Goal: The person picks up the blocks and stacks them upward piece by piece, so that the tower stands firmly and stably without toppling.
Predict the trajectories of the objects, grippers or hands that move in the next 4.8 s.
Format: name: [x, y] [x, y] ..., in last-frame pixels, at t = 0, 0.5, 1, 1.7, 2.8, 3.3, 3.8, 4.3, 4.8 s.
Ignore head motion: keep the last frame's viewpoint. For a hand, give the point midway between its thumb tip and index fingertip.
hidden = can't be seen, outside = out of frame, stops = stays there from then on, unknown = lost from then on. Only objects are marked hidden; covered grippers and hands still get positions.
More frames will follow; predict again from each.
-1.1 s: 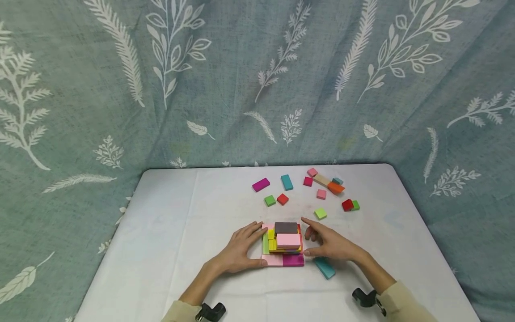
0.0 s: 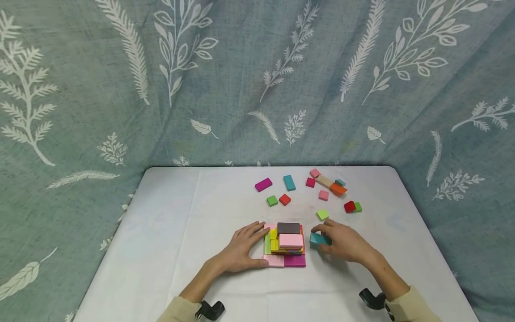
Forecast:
teal rectangular block: [319, 240] [296, 222] [290, 227] stops
natural wood rectangular block: [324, 181] [324, 181] [324, 181] [324, 181] [321, 178] [301, 188] [294, 231] [291, 239] [291, 238]
right hand: [305, 240] [284, 222] [277, 228] [285, 209] [313, 177] [292, 190] [285, 233] [283, 242] [283, 241]

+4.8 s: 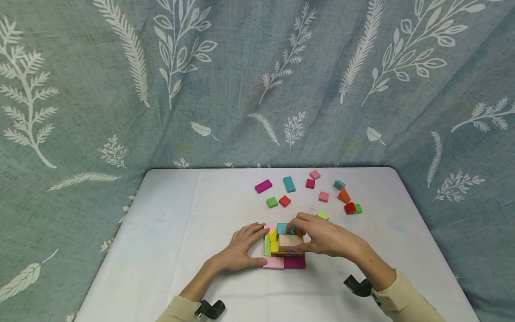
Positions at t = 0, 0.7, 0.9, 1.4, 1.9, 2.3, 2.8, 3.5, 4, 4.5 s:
lime green square block: [323, 215] [323, 215] [323, 215] [323, 217] [307, 212] [297, 224] stops
pink square block: [323, 197] [323, 197] [323, 197] [323, 197] [323, 197] [323, 197] [323, 197] [323, 197] [323, 197] [304, 198]
right hand: [282, 243] [305, 212] [311, 216] [310, 219] [293, 215] [283, 227] [283, 229] [309, 199] [311, 197] [292, 199]

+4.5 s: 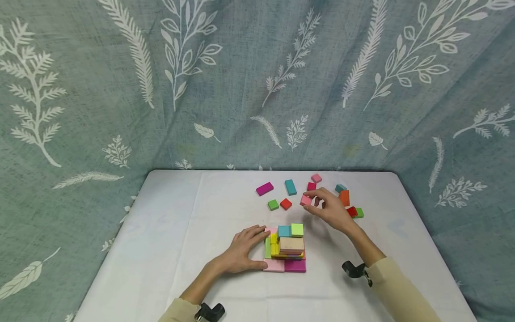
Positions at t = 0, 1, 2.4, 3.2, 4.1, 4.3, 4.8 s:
pink square block: [306, 200] [285, 229] stops
red square block: [286, 204] [286, 204] [286, 204] [288, 207] [300, 221] [303, 231] [302, 242]
right hand: [294, 201] [273, 230] [283, 203] [279, 207] [292, 224] [294, 232] [295, 243]

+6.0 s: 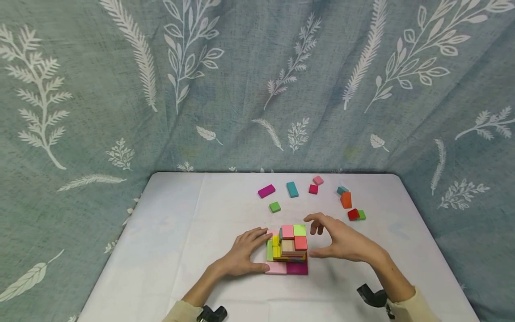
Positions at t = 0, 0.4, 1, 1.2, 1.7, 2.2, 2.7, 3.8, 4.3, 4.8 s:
green square block: [275, 207] [275, 207] [275, 207] [275, 207] [277, 201] [285, 219] [287, 227] [288, 244] stops
right hand: [297, 236] [293, 215] [268, 204] [267, 207] [269, 202] [278, 221] [278, 228] [275, 248] [275, 239] [295, 199]

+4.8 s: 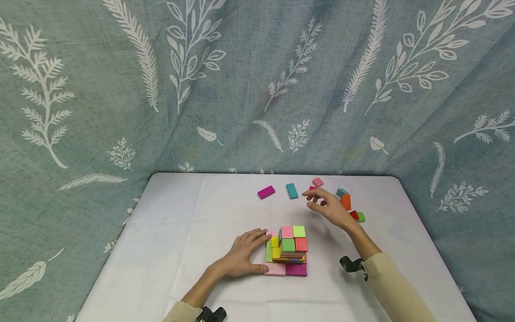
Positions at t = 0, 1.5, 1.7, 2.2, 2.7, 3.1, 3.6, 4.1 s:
crimson square block: [312, 188] [311, 192] [310, 194] [298, 203] [302, 226] stops
right hand: [295, 200] [302, 193] [302, 194] [289, 204] [291, 228] [291, 231] [296, 218] [305, 190]

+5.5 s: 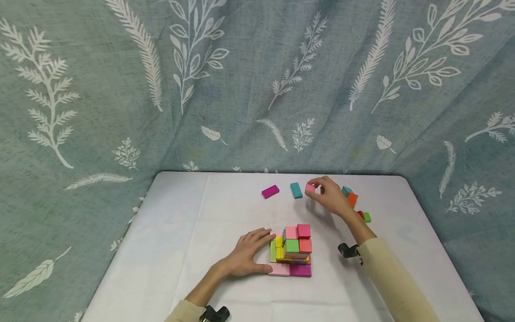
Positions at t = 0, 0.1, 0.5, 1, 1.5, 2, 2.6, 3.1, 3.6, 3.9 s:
crimson square block: [304, 231] [304, 231] [304, 231] [304, 231] [304, 231] [304, 231] [304, 231] [304, 231] [344, 248] [326, 229]
pink square block: [310, 189] [305, 194] [294, 226] stops
right hand: [297, 189] [292, 195] [281, 227] [278, 233] [279, 231] [311, 217] [326, 229] [342, 257] [334, 246] [318, 232]

